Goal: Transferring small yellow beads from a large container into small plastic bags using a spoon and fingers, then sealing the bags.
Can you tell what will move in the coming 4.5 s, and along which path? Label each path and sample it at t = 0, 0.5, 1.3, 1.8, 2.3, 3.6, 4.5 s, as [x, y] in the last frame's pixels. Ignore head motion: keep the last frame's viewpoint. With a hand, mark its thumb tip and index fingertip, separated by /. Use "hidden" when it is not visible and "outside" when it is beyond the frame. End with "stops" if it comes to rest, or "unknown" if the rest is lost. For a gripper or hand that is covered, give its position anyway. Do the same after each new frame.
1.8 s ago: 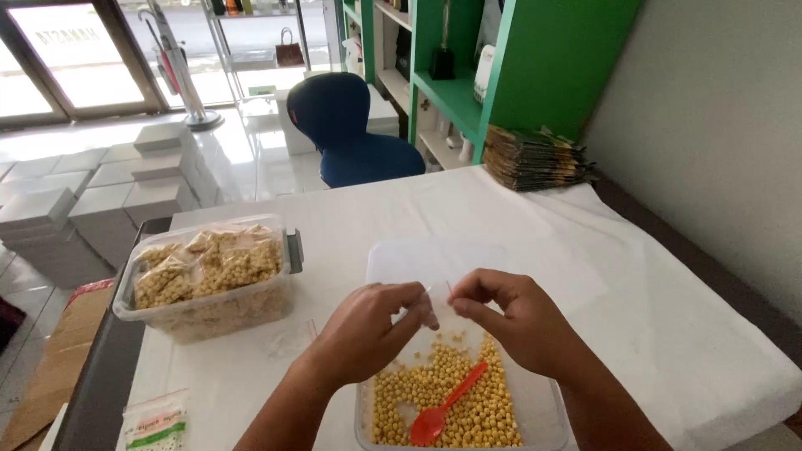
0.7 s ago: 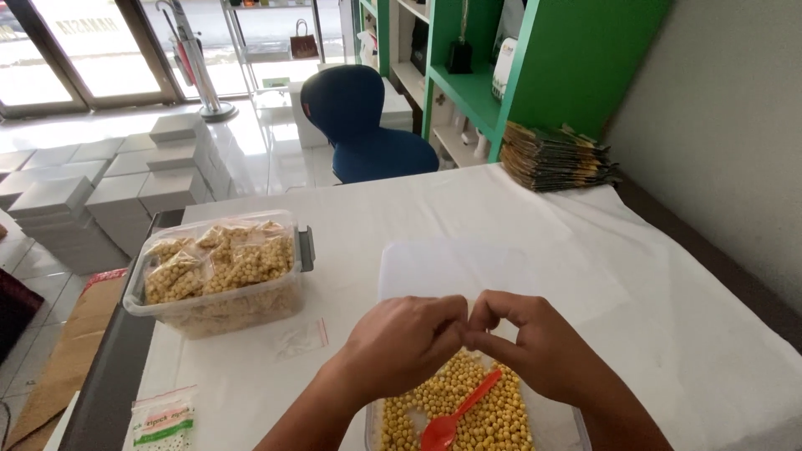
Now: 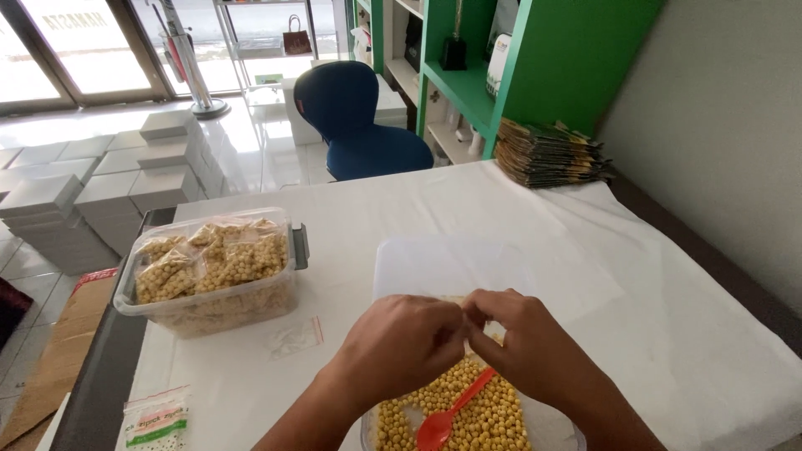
red plastic spoon: [451, 412] [451, 412] [451, 412] [451, 412] [451, 412] [456, 414] [476, 431]
small clear zip bag: [464, 319] [462, 320] [467, 311] [481, 323] [461, 309] [440, 289] [440, 289]
left hand: [455, 330]/[438, 352] [476, 342]/[478, 304] [480, 319]/[472, 289] [480, 336]/[485, 305] [481, 331]/[472, 286] [454, 300]/[453, 273] [460, 302]/[455, 270]
right hand: [463, 325]/[463, 339] [466, 312]/[480, 333] [464, 298]/[485, 322] [455, 307]/[506, 328] [476, 297]/[487, 318] [482, 388]/[464, 392] [517, 402]/[508, 421]

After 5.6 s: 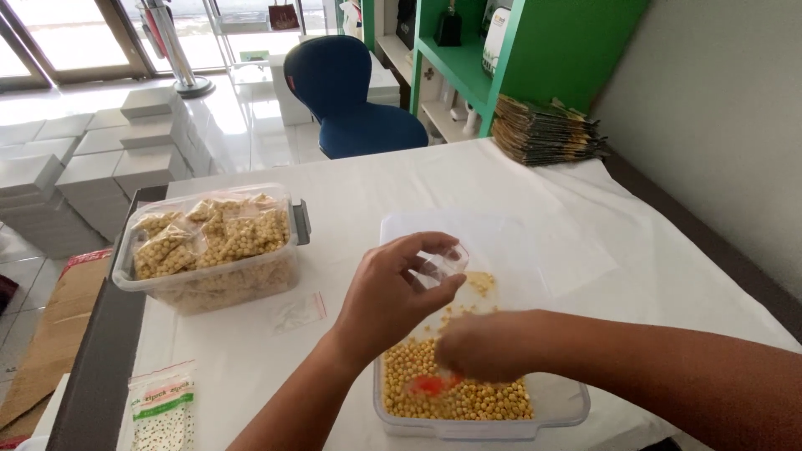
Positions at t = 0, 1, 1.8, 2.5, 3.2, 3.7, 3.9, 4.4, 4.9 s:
red plastic spoon: [445, 382] [523, 280] [521, 268] [496, 269] [484, 394] [492, 338] [520, 294] [516, 267] [517, 266]
small clear zip bag: [444, 266] [447, 279] [448, 285] [439, 287] [441, 273] [442, 282] [444, 285] stops
left hand: [462, 281]/[458, 248] [473, 296]/[459, 256] [472, 308]/[465, 265] [471, 303]/[467, 266] [461, 285]/[452, 253] [463, 297]/[455, 257] [471, 304]/[459, 262] [467, 304]/[464, 264] [468, 304]/[466, 268]
right hand: [495, 367]/[500, 355] [547, 273]/[559, 288] [537, 258]/[545, 277] [524, 268]/[533, 277] [489, 371]/[492, 381] [509, 317]/[511, 328] [542, 285]/[548, 295] [544, 261]/[538, 278] [537, 259]/[545, 275]

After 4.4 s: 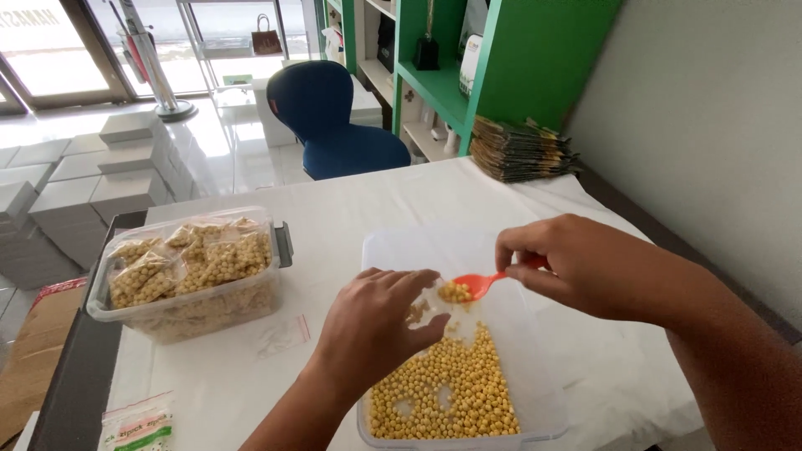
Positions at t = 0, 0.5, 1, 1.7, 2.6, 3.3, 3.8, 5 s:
red plastic spoon: [489, 281] [491, 279] [463, 282] [476, 331] [481, 329] [485, 270] [475, 276] [442, 410]
small clear zip bag: [425, 307] [426, 305] [416, 303] [418, 286] [420, 286] [423, 306] [419, 305] [423, 298]
left hand: [445, 319]/[441, 280] [446, 319]/[443, 284] [448, 320]/[441, 269] [441, 294]/[427, 263] [437, 300]/[431, 256] [443, 317]/[443, 269] [439, 314]/[442, 269] [424, 279]/[419, 274]
right hand: [515, 274]/[511, 290] [509, 272]/[517, 287] [493, 272]/[495, 291] [490, 308]/[497, 312] [489, 311]/[498, 320] [500, 264]/[508, 274] [501, 273]/[512, 278] [434, 286]/[437, 290]

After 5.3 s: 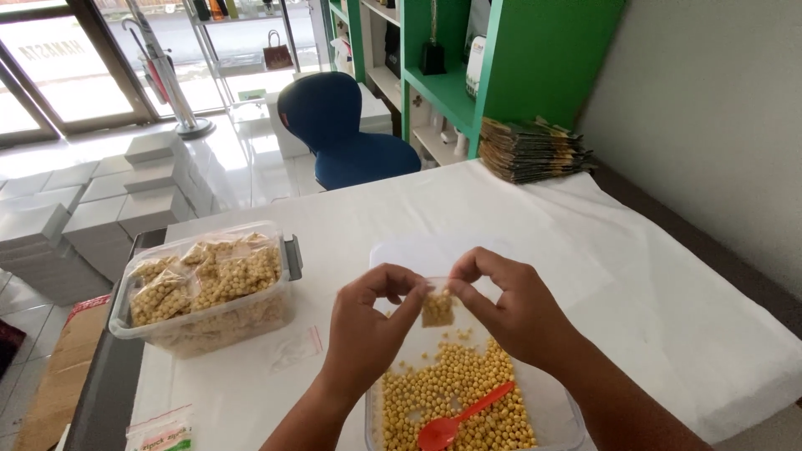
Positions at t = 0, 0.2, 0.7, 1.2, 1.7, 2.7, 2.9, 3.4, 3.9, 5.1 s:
small clear zip bag: [437, 304] [442, 303] [444, 317] [335, 272] hidden hidden hidden hidden hidden hidden
small clear zip bag: [296, 348] [296, 348] [296, 348] [296, 348] [296, 348] [300, 441] [290, 449] [440, 325] [454, 320] [449, 325]
left hand: [427, 286]/[427, 291] [429, 288]/[430, 293] [433, 299]/[434, 301] [311, 245]/[313, 250] [219, 312]/[202, 268] outside outside/[290, 448] [431, 325]/[437, 318] [441, 309]/[424, 318] [444, 311]/[433, 333]
right hand: [452, 282]/[453, 292] [453, 283]/[453, 291] [444, 296]/[451, 302] [455, 361]/[461, 345] [456, 381]/[463, 368] [458, 383]/[462, 366] [457, 384]/[462, 368] [464, 332]/[467, 338] [460, 315]/[472, 329] [446, 314]/[454, 330]

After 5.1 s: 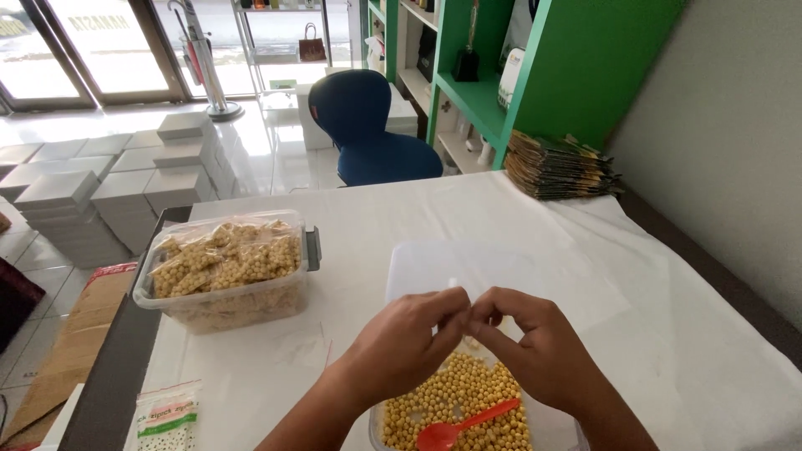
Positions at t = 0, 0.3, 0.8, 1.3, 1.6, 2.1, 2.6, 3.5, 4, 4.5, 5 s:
red plastic spoon: [461, 426] [461, 426] [461, 426] [461, 426] [461, 426] [461, 426] [463, 412] [455, 425] [467, 373] [533, 310] [532, 305]
small clear zip bag: [467, 331] [470, 325] [473, 326] [479, 328] [483, 329] [471, 316] [458, 307] [454, 302] [453, 308] [457, 316] [458, 323]
left hand: [465, 316]/[453, 336] [459, 325]/[446, 338] [483, 341]/[490, 297] [484, 342]/[488, 302] [490, 350]/[490, 314] [483, 334]/[468, 300] [483, 327]/[462, 295] [479, 322]/[458, 292] [473, 324]/[460, 294] [482, 337]/[465, 303] [483, 347]/[469, 309]
right hand: [467, 319]/[472, 336] [478, 321]/[488, 338] [476, 316]/[476, 334] [477, 320]/[488, 337] [471, 311]/[507, 342] [491, 351]/[512, 372] [499, 394]/[502, 397] [486, 414]/[486, 432] [484, 362]/[485, 381] [559, 303]/[547, 321] [561, 296]/[551, 315]

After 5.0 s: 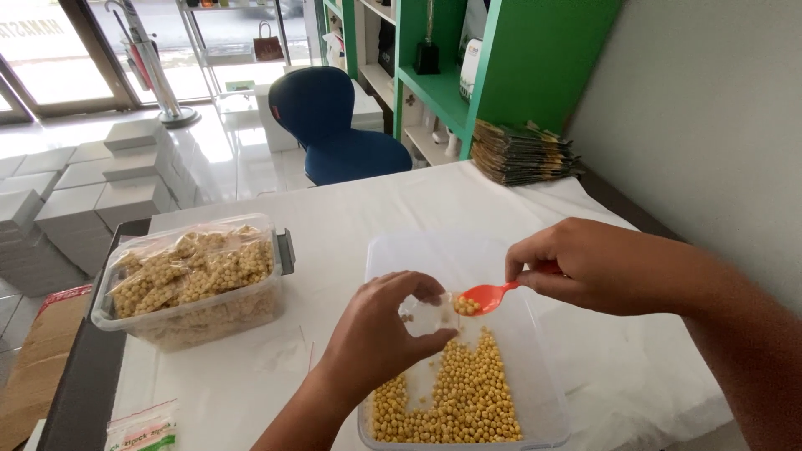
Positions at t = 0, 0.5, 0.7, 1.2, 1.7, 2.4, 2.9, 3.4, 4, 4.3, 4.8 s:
red plastic spoon: [501, 291] [496, 287] [486, 301] [422, 423] [454, 364] [499, 295] [499, 294] [481, 330] [454, 398] [480, 337] [494, 288]
small clear zip bag: [430, 316] [424, 313] [418, 289] [421, 291] [422, 301] [423, 316] [429, 319] [428, 293] [430, 299] [426, 312] [423, 316]
left hand: [457, 337]/[441, 301] [451, 328]/[434, 298] [441, 302]/[421, 278] [442, 304]/[418, 279] [437, 318]/[425, 281] [455, 336]/[439, 298] [458, 340]/[441, 299] [446, 306]/[424, 285] [440, 310]/[425, 283] [449, 327]/[432, 299] [453, 334]/[436, 298]
right hand: [527, 280]/[520, 298] [523, 288]/[520, 295] [514, 305]/[512, 312] [452, 404]/[451, 417] [473, 340]/[479, 353] [513, 289]/[521, 300] [507, 289]/[520, 301] [502, 320]/[509, 330] [470, 377]/[469, 386] [495, 326]/[502, 338] [516, 281]/[514, 290]

